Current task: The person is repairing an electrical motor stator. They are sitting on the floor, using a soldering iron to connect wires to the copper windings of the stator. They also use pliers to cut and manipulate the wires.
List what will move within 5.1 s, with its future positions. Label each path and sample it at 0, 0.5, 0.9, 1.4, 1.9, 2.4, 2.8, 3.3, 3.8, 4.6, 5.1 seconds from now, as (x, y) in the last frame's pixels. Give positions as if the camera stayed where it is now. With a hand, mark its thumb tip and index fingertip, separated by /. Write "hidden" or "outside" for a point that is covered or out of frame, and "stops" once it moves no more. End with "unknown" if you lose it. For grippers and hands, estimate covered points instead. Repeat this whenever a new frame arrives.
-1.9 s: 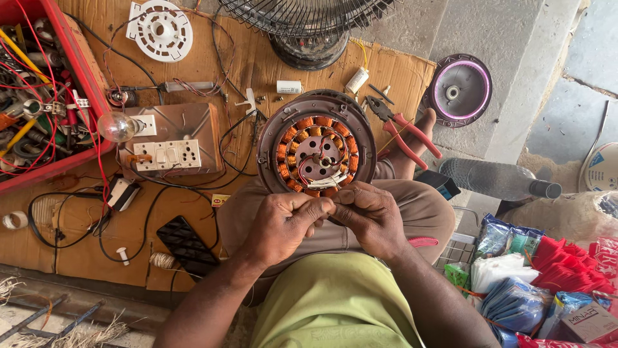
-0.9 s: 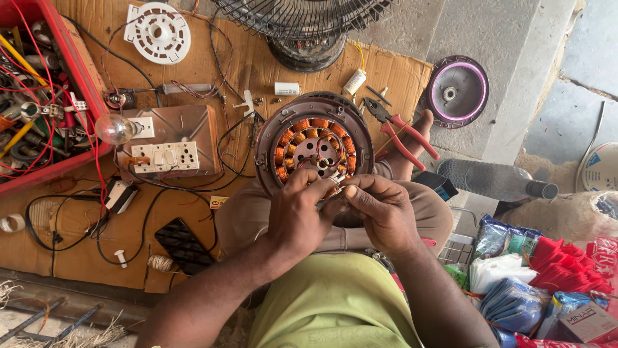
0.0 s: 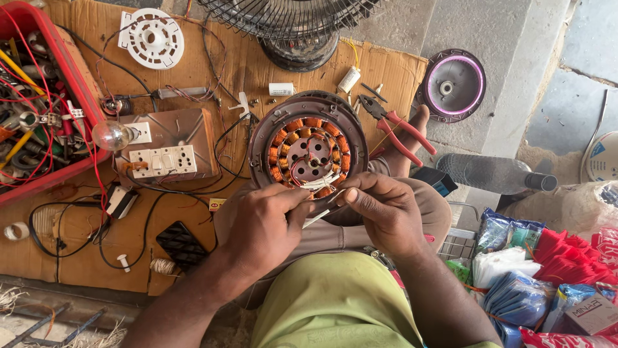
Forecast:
white binding string: (317, 217) (317, 218) (321, 210) (325, 203) (323, 193) (324, 197) (322, 198) (322, 196) (324, 196) (319, 188) (321, 188)
left hand: (304, 209)/(306, 196) (315, 201)/(314, 177) (332, 182)/(322, 181) (322, 176)/(321, 174) (321, 173)/(322, 184) (322, 176)/(326, 180) (326, 179)/(328, 181) (324, 179)/(326, 182) (326, 178)/(322, 180) (321, 172)/(320, 175) (328, 174)/(326, 172)
right hand: (352, 193)/(344, 190) (368, 201)/(357, 196) (353, 217)/(343, 214) (356, 193)/(354, 187) (345, 196)/(349, 196) (343, 195)/(345, 197) (343, 191)/(342, 192) (345, 187)/(345, 187) (341, 191)/(343, 191) (337, 185)/(342, 190) (343, 183)/(345, 180)

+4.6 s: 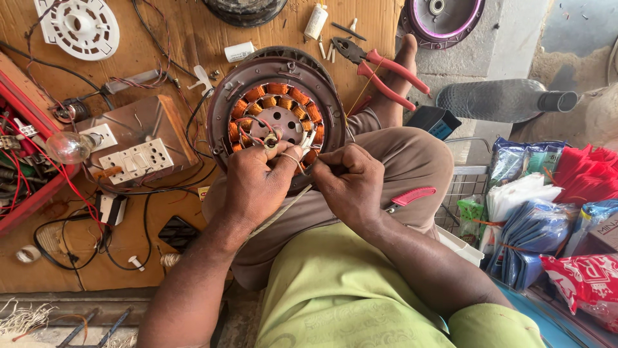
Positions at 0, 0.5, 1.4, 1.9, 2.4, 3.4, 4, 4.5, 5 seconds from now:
white binding string: (299, 166) (301, 167) (294, 169) (295, 172) (292, 174) (286, 168) (284, 169) (285, 177) (289, 179)
left hand: (297, 149)/(297, 151) (303, 151)/(301, 148) (294, 157)/(290, 155) (292, 161)/(285, 155) (291, 166)/(285, 161) (286, 166)/(287, 153) (291, 176)/(288, 157) (286, 178)/(289, 154) (298, 179)/(290, 150)
right hand: (318, 159)/(325, 163) (325, 155)/(328, 152) (320, 158)/(325, 152) (317, 172)/(322, 168) (310, 196)/(310, 189) (314, 199)/(317, 194) (310, 199)/(310, 194) (310, 195)/(306, 190) (320, 235)/(318, 233)

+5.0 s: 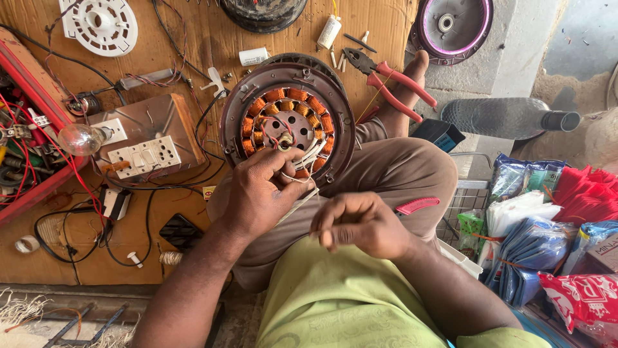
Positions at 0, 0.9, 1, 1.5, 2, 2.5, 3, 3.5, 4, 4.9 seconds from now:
left hand: (308, 181)/(302, 152) (306, 155)/(300, 146) (306, 156)/(302, 148) (311, 163)/(306, 147) (309, 157)/(304, 149) (309, 159)/(305, 149) (311, 159)/(307, 149) (309, 164)/(307, 148) (309, 169)/(307, 159) (312, 197)/(309, 164)
right hand: (328, 237)/(326, 236) (337, 213)/(332, 214) (347, 186)/(342, 182) (333, 181)/(335, 180) (330, 173)/(333, 170) (329, 166)/(330, 163) (325, 163)/(328, 158) (330, 163)/(332, 160) (332, 167)/(333, 163) (340, 160)/(342, 144)

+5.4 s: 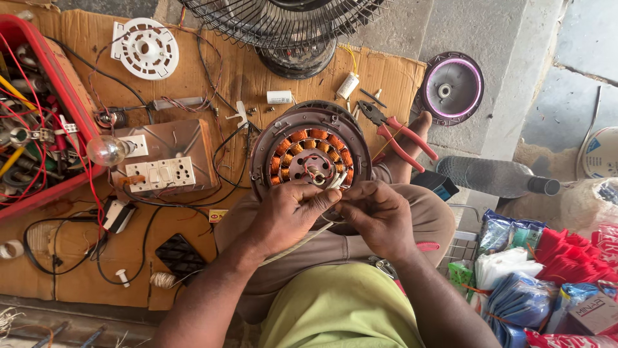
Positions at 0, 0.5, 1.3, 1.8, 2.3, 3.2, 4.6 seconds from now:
white binding string: (323, 223) (321, 227) (324, 216) (323, 211) (321, 207) (320, 210) (318, 211)
left hand: (334, 196)/(328, 202) (330, 206)/(329, 205) (342, 208)/(327, 177) (329, 184)/(326, 181) (328, 181)/(329, 171) (329, 185)/(332, 173) (332, 187)/(333, 175)
right hand: (343, 208)/(346, 196) (337, 212)/(336, 204) (348, 241)/(342, 243) (361, 205)/(356, 202) (346, 201)/(351, 204) (341, 195)/(346, 199) (343, 198)/(343, 199)

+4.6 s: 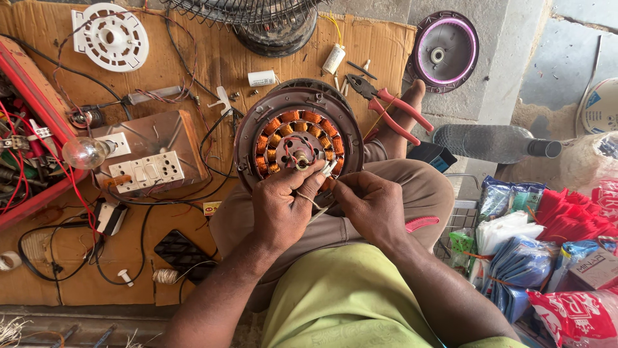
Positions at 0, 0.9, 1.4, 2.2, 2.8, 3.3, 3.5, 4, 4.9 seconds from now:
fan motor stator with copper windings: (299, 150) (293, 153) (282, 153) (275, 155) (275, 155) (273, 155) (275, 155) (282, 152) (317, 141)
white binding string: (310, 200) (313, 212) (316, 217) (316, 213) (319, 215) (315, 215) (317, 215) (297, 186) (333, 209)
left hand: (322, 174)/(322, 161) (322, 186)/(304, 175) (320, 192)/(296, 178) (311, 194)/(288, 175) (312, 195)/(287, 173) (309, 196)/(286, 173) (310, 194)/(287, 172) (311, 192)/(291, 174) (335, 185)/(312, 168)
right hand: (335, 183)/(335, 184) (337, 185)/(337, 181) (343, 184)/(345, 182) (352, 186)/(354, 184) (357, 195)/(358, 187) (351, 199)/(345, 185) (350, 200)/(345, 182) (393, 177)/(388, 170) (360, 131)/(364, 126)

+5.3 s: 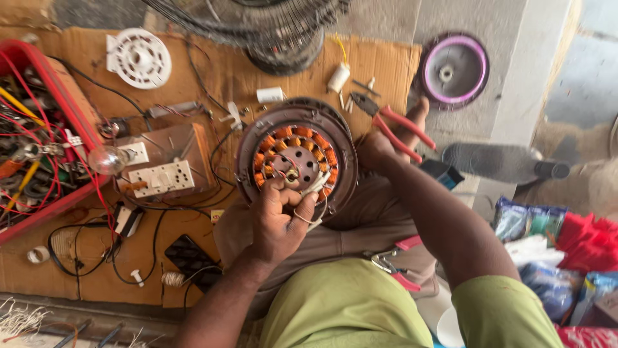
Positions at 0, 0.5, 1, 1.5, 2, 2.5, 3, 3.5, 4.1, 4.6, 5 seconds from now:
yellow-handled screwdriver: hidden (447, 138) (383, 192) (379, 193) (371, 198) (381, 202) (371, 204) (363, 203) (375, 200) (365, 198) (368, 206)
left hand: (312, 198)/(294, 181) (311, 195)/(309, 187) (312, 195)/(312, 186) (312, 195)/(313, 186) (313, 194)/(313, 185) (313, 191)/(314, 182) (313, 194)/(315, 184) (312, 191)/(313, 183) (313, 192)/(314, 183) (313, 192)/(313, 183) (313, 192)/(308, 185)
right hand: (348, 156)/(356, 155) (441, 144)/(441, 140) (388, 200)/(394, 184) (383, 203)/(389, 187) (373, 209)/(379, 194) (382, 212)/(392, 203) (366, 214)/(380, 203) (364, 211)/(378, 202) (373, 207)/(383, 199) (362, 211)/(375, 197) (370, 220)/(380, 213)

